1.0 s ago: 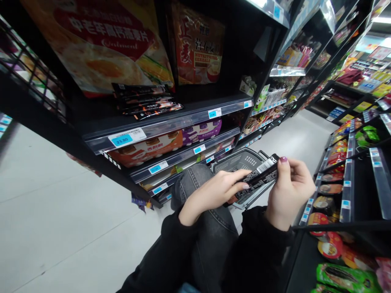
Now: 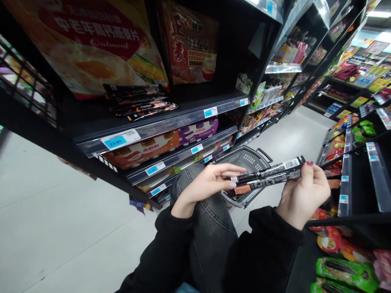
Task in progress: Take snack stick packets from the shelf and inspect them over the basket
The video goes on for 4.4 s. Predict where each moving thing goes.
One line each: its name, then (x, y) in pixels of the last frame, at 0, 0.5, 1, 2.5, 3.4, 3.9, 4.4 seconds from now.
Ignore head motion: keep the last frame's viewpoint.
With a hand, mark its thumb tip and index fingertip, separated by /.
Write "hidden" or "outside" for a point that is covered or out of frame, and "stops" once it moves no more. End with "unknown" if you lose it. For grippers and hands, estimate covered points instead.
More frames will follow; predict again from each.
black snack stick packet: (268, 176) (208, 167) (211, 173) (231, 163) (242, 177) (254, 183) (236, 194)
left hand: (238, 184)/(243, 170) (190, 142)/(180, 140) (228, 166)/(224, 151) (212, 162)/(208, 155) (223, 196)/(224, 187) (147, 133)/(150, 129) (143, 115)/(138, 109)
right hand: (307, 162)/(305, 165) (228, 180)/(225, 175) (239, 161)/(243, 164) (262, 165)/(270, 152) (266, 159)/(277, 153) (258, 181)/(256, 180) (236, 189)/(238, 191)

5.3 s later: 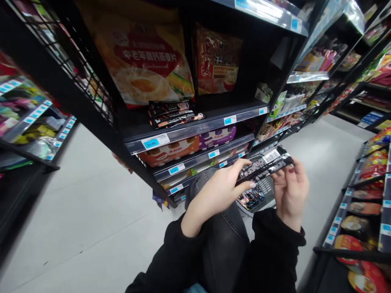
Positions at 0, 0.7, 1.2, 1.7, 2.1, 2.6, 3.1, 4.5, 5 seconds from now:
black snack stick packet: (261, 167) (271, 174) (254, 170) (250, 188) (286, 183) (283, 185) (271, 170) (268, 180) (277, 190)
left hand: (254, 184)/(253, 166) (256, 178)/(255, 170) (251, 171)/(249, 171) (263, 179)/(253, 168) (266, 194)/(267, 182) (265, 190)/(265, 180) (243, 163)/(239, 157) (248, 199)/(248, 193) (242, 212)/(255, 197)
right hand: (287, 166)/(286, 157) (284, 173)/(294, 158) (261, 169)/(261, 170) (263, 165)/(262, 173) (317, 172)/(314, 181) (318, 172)/(315, 180) (303, 169)/(306, 171) (297, 163)/(287, 169) (320, 179)/(298, 182)

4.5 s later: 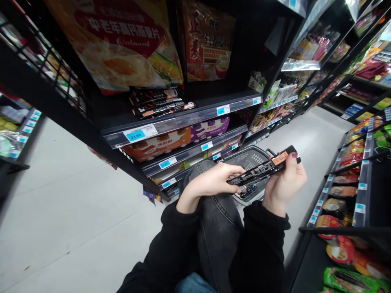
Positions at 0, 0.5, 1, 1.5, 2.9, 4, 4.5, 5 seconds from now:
black snack stick packet: (263, 170) (273, 181) (264, 157) (253, 156) hidden hidden hidden hidden
black snack stick packet: hidden hidden hidden hidden (163, 102) (250, 159) (247, 164) (235, 182)
left hand: (243, 191)/(243, 184) (237, 205)/(251, 188) (236, 163)/(232, 156) (226, 153)/(215, 150) (163, 112)/(156, 104) (249, 168)/(253, 158) (245, 163)/(242, 167) (247, 162)/(236, 172)
right hand: (293, 153)/(282, 158) (319, 167)/(293, 172) (313, 164)/(296, 153) (280, 162)/(286, 167) unknown

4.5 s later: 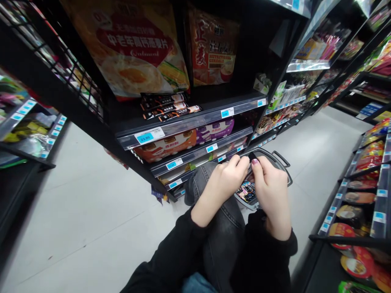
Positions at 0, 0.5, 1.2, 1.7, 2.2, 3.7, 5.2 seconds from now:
black snack stick packet: (249, 165) (236, 183) (282, 177) (282, 181) (242, 165) (263, 168) (247, 163)
left hand: (247, 165)/(244, 169) (248, 163)/(238, 174) (260, 187)/(266, 173) (252, 196)/(259, 181) (229, 145)/(225, 150) (248, 187)/(249, 181) (221, 159)/(219, 150)
right hand: (255, 162)/(254, 174) (251, 166)/(247, 171) (318, 165)/(311, 172) (330, 166)/(319, 173) (269, 206)/(265, 196) (271, 159)/(276, 153) (278, 179)/(286, 160)

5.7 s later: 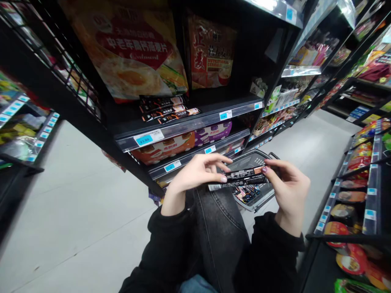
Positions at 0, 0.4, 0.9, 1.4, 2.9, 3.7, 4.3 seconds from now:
black snack stick packet: (241, 176) (253, 177) (250, 166) (248, 195) hidden hidden hidden
black snack stick packet: hidden hidden hidden (163, 112) (253, 180) (261, 170) (237, 184)
left hand: (231, 179)/(231, 163) (251, 192)/(246, 191) (223, 167)/(223, 167) (159, 116)/(157, 112) (238, 183)/(243, 166) (256, 174)/(255, 172) (246, 163)/(238, 175)
right hand: (262, 168)/(264, 162) (265, 168)/(274, 157) (278, 161)/(284, 157) (253, 183)/(251, 186) (272, 170)/(277, 154) (278, 164)/(280, 149) (255, 165)/(251, 152)

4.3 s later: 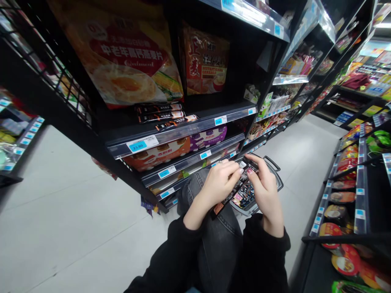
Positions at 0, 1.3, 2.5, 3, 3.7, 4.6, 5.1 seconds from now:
black snack stick packet: (233, 189) (251, 168) (249, 173) (247, 174) (252, 173) (270, 185) (260, 168)
left hand: (241, 168)/(234, 180) (227, 159)/(220, 153) (245, 189)/(246, 179) (242, 187)/(242, 179) (243, 178)/(247, 171) (264, 207)/(254, 199) (256, 190)/(244, 188)
right hand: (249, 170)/(246, 157) (272, 170)/(278, 160) (265, 161)/(264, 162) (265, 162)/(265, 162) (264, 168)/(270, 159) (297, 167)/(291, 158) (262, 165)/(260, 162)

